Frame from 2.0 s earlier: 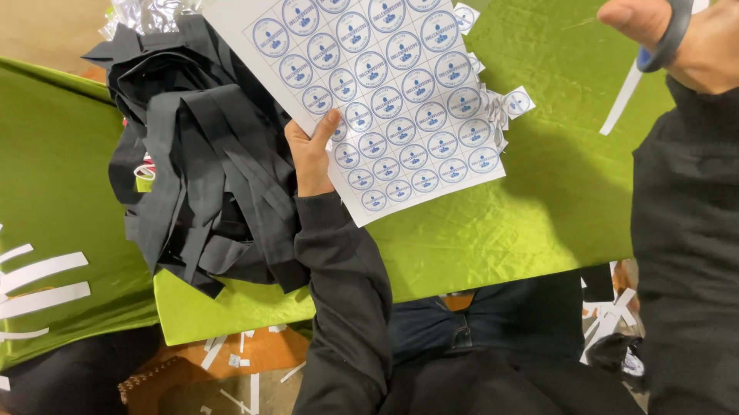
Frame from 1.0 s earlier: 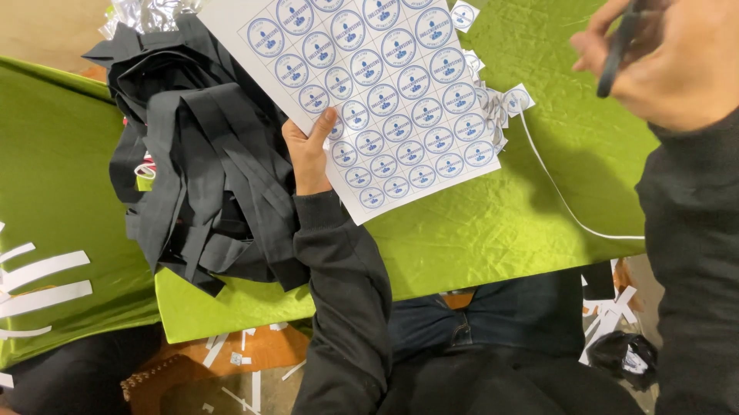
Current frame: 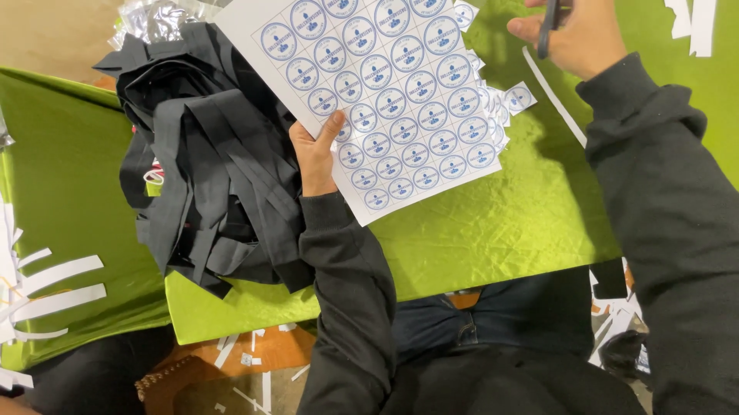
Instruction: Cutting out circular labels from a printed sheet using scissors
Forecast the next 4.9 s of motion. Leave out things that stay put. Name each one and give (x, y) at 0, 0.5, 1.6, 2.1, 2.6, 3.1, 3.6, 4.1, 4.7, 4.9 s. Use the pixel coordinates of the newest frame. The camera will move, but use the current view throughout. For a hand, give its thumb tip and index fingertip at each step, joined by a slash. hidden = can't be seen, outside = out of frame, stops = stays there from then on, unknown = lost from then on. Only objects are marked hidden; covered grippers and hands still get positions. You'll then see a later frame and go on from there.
printed sheet of blue circular labels: (376, 92) (374, 92) (386, 90) (397, 85) (454, 66) (417, 53) (366, 66) (343, 58) (329, 64) (338, 62)
dark-handled scissors: (550, 21) (621, 118) (692, 40) (508, 65) (572, 50) (572, 48) (527, 77) (520, 75) (507, 138) (505, 151)
left hand: (341, 111)/(333, 94) (338, 109)/(330, 92) (344, 107)/(341, 87) (325, 114)/(344, 85) (379, 133)/(358, 89) (293, 112)/(314, 75) (407, 114)/(406, 101) (390, 141)/(406, 115) (412, 115)/(418, 99) (421, 112)/(426, 104)
right hand: (512, 22)/(539, 3) (588, 140)/(606, 101) (622, 31)/outside (472, 80)/(491, 54) (527, 46)/outside (536, 44)/(553, 17) (482, 90)/(498, 62) (476, 91)/(485, 73) (477, 171)/(477, 104) (478, 175)/(478, 135)

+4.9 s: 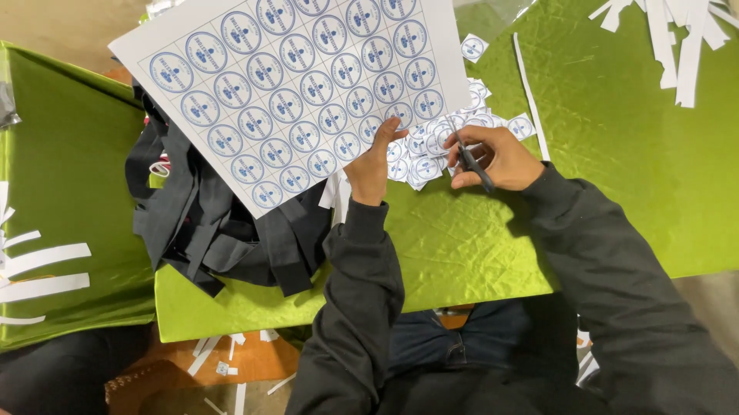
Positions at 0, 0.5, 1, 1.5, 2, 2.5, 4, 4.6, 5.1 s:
dark-handled scissors: (471, 161) (462, 146) (465, 141) (465, 141) (464, 141) (463, 138) (461, 133) (461, 131) (460, 127)
left hand: (391, 128)/(396, 121) (400, 134)/(405, 125) (403, 145)/(406, 125) (402, 148)/(406, 124) (401, 146)/(405, 125) (401, 146)/(405, 125) (405, 146)/(409, 125) (403, 138)/(406, 122) (402, 140)/(403, 124)
right hand: (448, 186)/(446, 148) (436, 173)/(442, 138) (441, 165)/(444, 127) (440, 164)/(445, 128) (440, 166)/(444, 129) (440, 166)/(445, 133) (437, 169)/(449, 142) (437, 165)/(449, 138) (435, 164)/(445, 135)

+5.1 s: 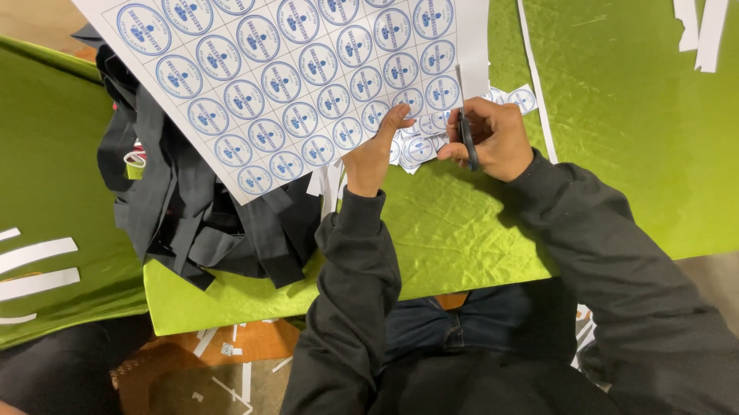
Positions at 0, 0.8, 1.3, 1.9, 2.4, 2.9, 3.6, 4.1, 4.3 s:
printed sheet of blue circular labels: (307, 63) (307, 63) (315, 67) (317, 74) (321, 76) (322, 81) (322, 87) (324, 98) (324, 99)
left hand: (405, 128)/(409, 111) (398, 145)/(402, 117) (411, 149)/(413, 120) (402, 132)/(408, 123) (405, 137)/(411, 127) (401, 148)/(407, 130) (398, 171)/(410, 140) (390, 174)/(412, 150) (391, 174)/(414, 151)
right hand: (436, 157)/(450, 128) (438, 151)/(445, 122) (438, 150)/(443, 116) (432, 145)/(441, 115) (434, 143)/(443, 112) (433, 142)/(441, 111) (435, 141)/(440, 112) (432, 136)/(440, 108) (433, 135)/(441, 106)

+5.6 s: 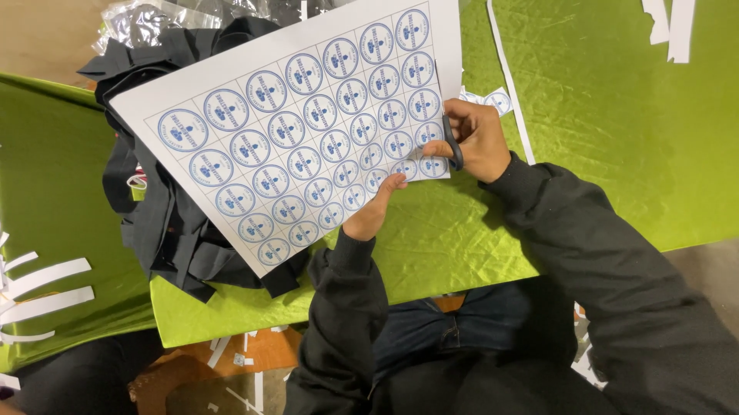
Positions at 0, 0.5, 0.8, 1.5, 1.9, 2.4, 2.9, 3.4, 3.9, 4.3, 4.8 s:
printed sheet of blue circular labels: (314, 133) (317, 138) (318, 141) (324, 153) (325, 155) (320, 153) (310, 147) (310, 150) (314, 152) (308, 156) (280, 172)
dark-handled scissors: (448, 127) (449, 125) (449, 125) (451, 121) (451, 117) (446, 117) (436, 111) (434, 103) (437, 96) (434, 87) (535, 71)
wide white paper strip: hidden hidden hidden hidden hidden hidden hidden hidden hidden (402, 21) (489, 101)
left hand: (386, 189)/(394, 165) (391, 200)/(399, 181) (396, 204)/(398, 193) (401, 206)/(398, 198) (401, 208)/(394, 200) (396, 205)/(391, 202) (388, 203)/(392, 194) (392, 197)/(387, 195) (396, 199)/(388, 196) (392, 193)/(374, 189) (379, 204)/(347, 190)
right hand: (418, 149)/(425, 120) (411, 150)/(420, 119) (412, 147)/(421, 116) (417, 145)/(427, 114) (413, 141)/(423, 109) (411, 143)/(419, 111) (395, 137)/(405, 104) (399, 128)/(408, 96) (404, 121)/(414, 87) (396, 110)/(407, 76) (494, 69)/(513, 65)

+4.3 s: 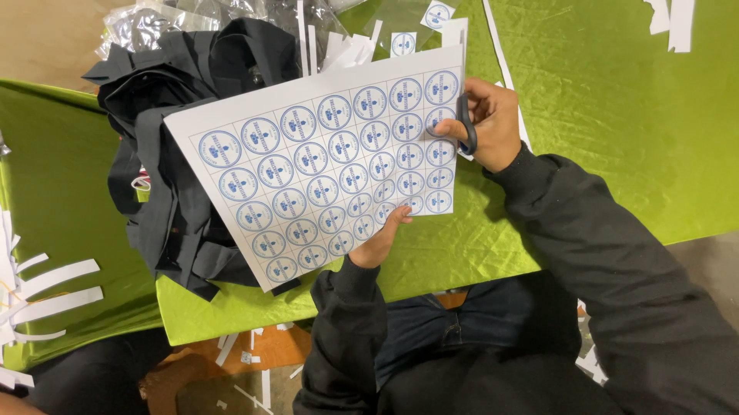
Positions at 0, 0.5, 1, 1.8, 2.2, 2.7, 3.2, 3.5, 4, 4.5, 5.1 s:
printed sheet of blue circular labels: (333, 161) (303, 174) (309, 84) (367, 108) (408, 110) (393, 94) (391, 94) (398, 86) (364, 91) (345, 91) (351, 93)
dark-handled scissors: (464, 104) (564, 97) (562, 100) (526, 106) (504, 125) (509, 121) (508, 119) (520, 114) (504, 127) (460, 175) (461, 167)
wide white paper strip: (455, 35) (517, 117) (516, 145) stops
left hand: (410, 205)/(392, 199) (395, 215)/(366, 198) (367, 151)/(333, 131) (365, 155)/(344, 118) (368, 156)/(364, 142) (356, 146)/(341, 122) (336, 145)/(316, 130) (315, 162)/(342, 123) (417, 144)/(398, 119) (417, 147)/(417, 136) (402, 163)/(420, 144)
right hand: (426, 123)/(439, 92) (524, 92)/(543, 90) (527, 92)/(560, 84) (489, 127)/(496, 95) (471, 144)/(476, 106) (476, 133)/(487, 123) (475, 134)/(486, 121) (481, 127)/(495, 120) (465, 147)/(470, 129) (435, 200)/(434, 158) (437, 186)/(441, 156)

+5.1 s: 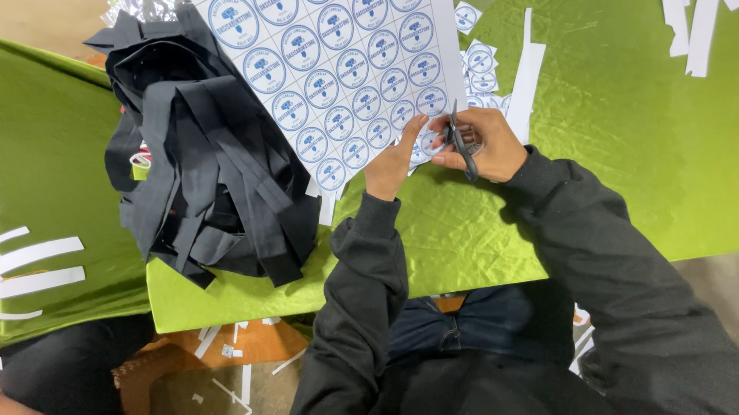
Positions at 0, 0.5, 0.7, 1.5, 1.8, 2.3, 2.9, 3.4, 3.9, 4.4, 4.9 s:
dark-handled scissors: (458, 139) (455, 137) (455, 135) (454, 132) (453, 131) (451, 127) (458, 128) (452, 126) stops
left hand: (397, 141)/(415, 119) (399, 139)/(419, 119) (401, 139)/(417, 120) (393, 140)/(415, 119) (406, 138)/(411, 114) (417, 141)/(412, 110) (430, 144)/(426, 121) (423, 130)/(421, 115) stops

